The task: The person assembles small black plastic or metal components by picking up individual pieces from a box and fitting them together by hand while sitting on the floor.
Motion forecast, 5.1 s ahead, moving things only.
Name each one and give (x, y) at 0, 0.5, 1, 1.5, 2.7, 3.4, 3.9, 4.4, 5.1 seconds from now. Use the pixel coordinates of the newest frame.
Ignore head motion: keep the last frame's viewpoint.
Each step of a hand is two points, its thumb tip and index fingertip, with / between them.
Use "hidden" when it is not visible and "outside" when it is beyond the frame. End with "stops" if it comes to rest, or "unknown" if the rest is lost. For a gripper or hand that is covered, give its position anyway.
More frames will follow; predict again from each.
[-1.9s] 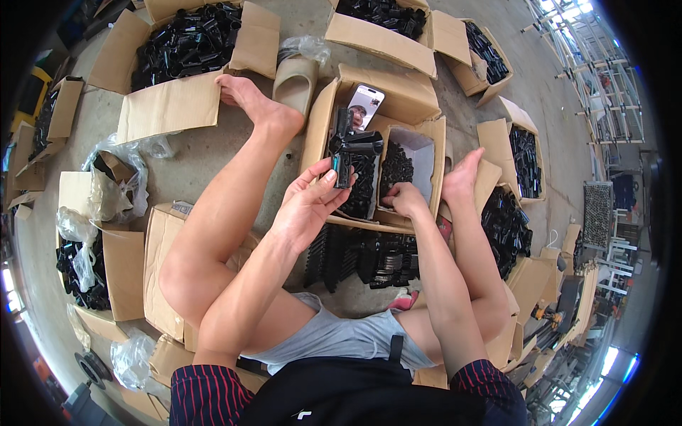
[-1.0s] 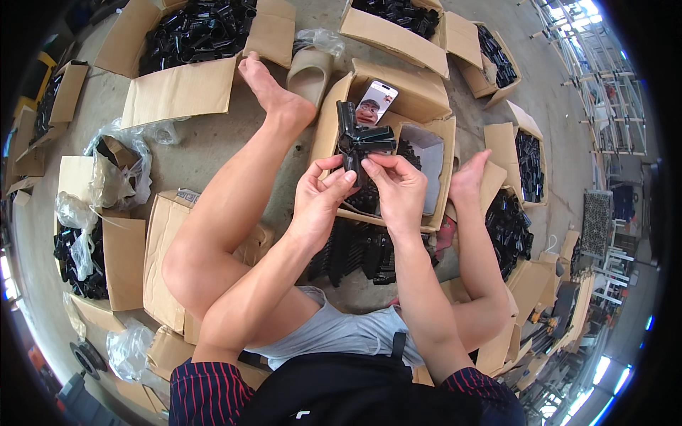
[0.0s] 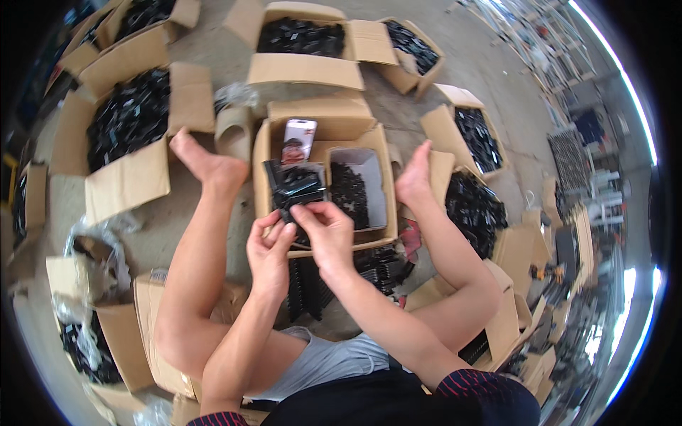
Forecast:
black metal pipe joint assembly: (290, 192) (285, 193) (294, 201) (298, 207) (359, 255) (458, 218) hidden hidden hidden
black metal clamp half: hidden hidden hidden hidden hidden hidden hidden (280, 266) (259, 262)
left hand: (291, 227)/(278, 214) (287, 231)/(277, 218) (291, 236)/(279, 224) (293, 236)/(285, 224) (349, 282)/(342, 268) (454, 237)/(446, 224) (392, 254)/(389, 253) (329, 288)/(325, 275) (271, 260)/(249, 253)
right hand: (296, 209)/(300, 207) (295, 218)/(299, 214) (297, 222)/(299, 219) (298, 224)/(302, 221) (365, 268)/(365, 270) (409, 273)/(391, 273) (360, 284)/(355, 280) (391, 273)/(391, 268) (351, 293)/(351, 291)

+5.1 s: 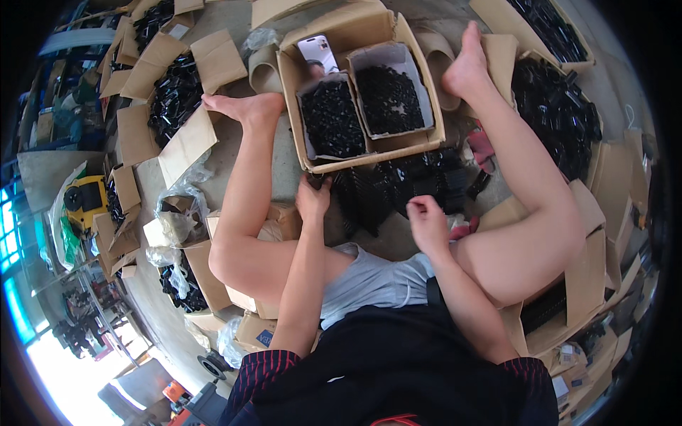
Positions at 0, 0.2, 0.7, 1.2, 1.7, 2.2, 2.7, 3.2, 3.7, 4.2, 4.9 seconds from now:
black metal clamp half: (315, 180) (316, 179) (290, 203) (318, 196) (342, 171) (211, 146) (209, 157) (232, 148) (234, 148) (228, 166) (297, 156)
black metal clamp half: hidden hidden hidden (380, 205) (381, 174) (237, 117) (234, 123) (265, 112) (277, 117) (292, 137) (339, 147)
small black bolt: hidden hidden hidden hidden hidden hidden hidden (283, 114) (270, 135) hidden hidden
left hand: (330, 177)/(310, 173) (327, 172)/(311, 174) (281, 198)/(288, 193) (331, 211)/(326, 190) (359, 195)/(360, 180) (228, 149)/(240, 142) (232, 151)/(234, 145) (260, 143)/(263, 135) (274, 156)/(269, 140) (285, 177)/(273, 152) (334, 173)/(323, 160)
right hand: (408, 207)/(410, 205) (380, 235)/(383, 230) (373, 240)/(381, 240) (388, 214)/(390, 208) (397, 183)/(396, 173) (361, 101)/(359, 90) (327, 113)/(334, 111) (285, 120)/(289, 115) (276, 139)/(279, 132) (287, 162)/(287, 155) (328, 171)/(337, 158)

